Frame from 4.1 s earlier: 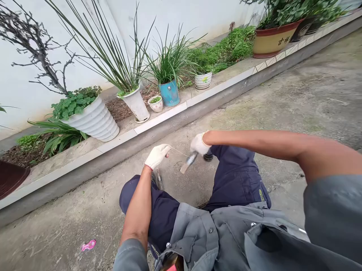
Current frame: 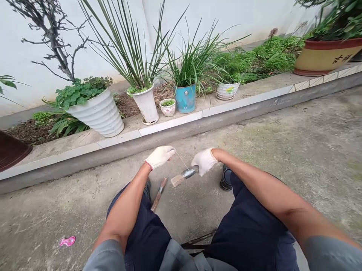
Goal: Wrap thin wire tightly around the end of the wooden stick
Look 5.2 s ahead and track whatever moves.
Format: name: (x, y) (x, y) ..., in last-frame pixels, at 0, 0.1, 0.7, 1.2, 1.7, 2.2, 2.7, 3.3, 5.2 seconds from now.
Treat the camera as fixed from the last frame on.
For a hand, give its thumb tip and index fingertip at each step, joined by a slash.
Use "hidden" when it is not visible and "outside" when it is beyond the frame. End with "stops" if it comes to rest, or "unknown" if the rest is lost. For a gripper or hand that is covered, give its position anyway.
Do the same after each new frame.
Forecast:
wooden stick with wire-wrapped end: (190, 168) (189, 168) (195, 161) (192, 131) (190, 167) (196, 140) (188, 155) (195, 155) (189, 130)
thin metal wire: (182, 160) (182, 158) (183, 151) (185, 145) hidden hidden hidden hidden (182, 141)
left hand: (174, 151)/(174, 157) (176, 153)/(174, 159) (175, 151)/(175, 156) (182, 158)/(180, 164) (177, 154)/(176, 160) (181, 155)/(179, 162) (177, 155)/(176, 160) (176, 150)/(176, 155) (180, 150)/(180, 154)

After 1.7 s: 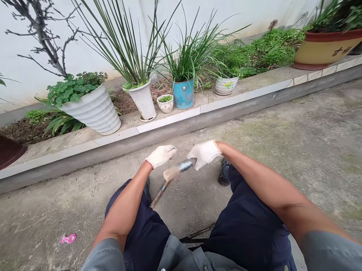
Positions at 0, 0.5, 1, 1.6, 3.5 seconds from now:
wooden stick with wire-wrapped end: (188, 163) (194, 137) (186, 151) (194, 152) (187, 127)
right hand: (198, 170)/(197, 165) (200, 144)/(200, 140) (192, 160)/(193, 155) (200, 157)/(200, 153) (190, 136)/(196, 136)

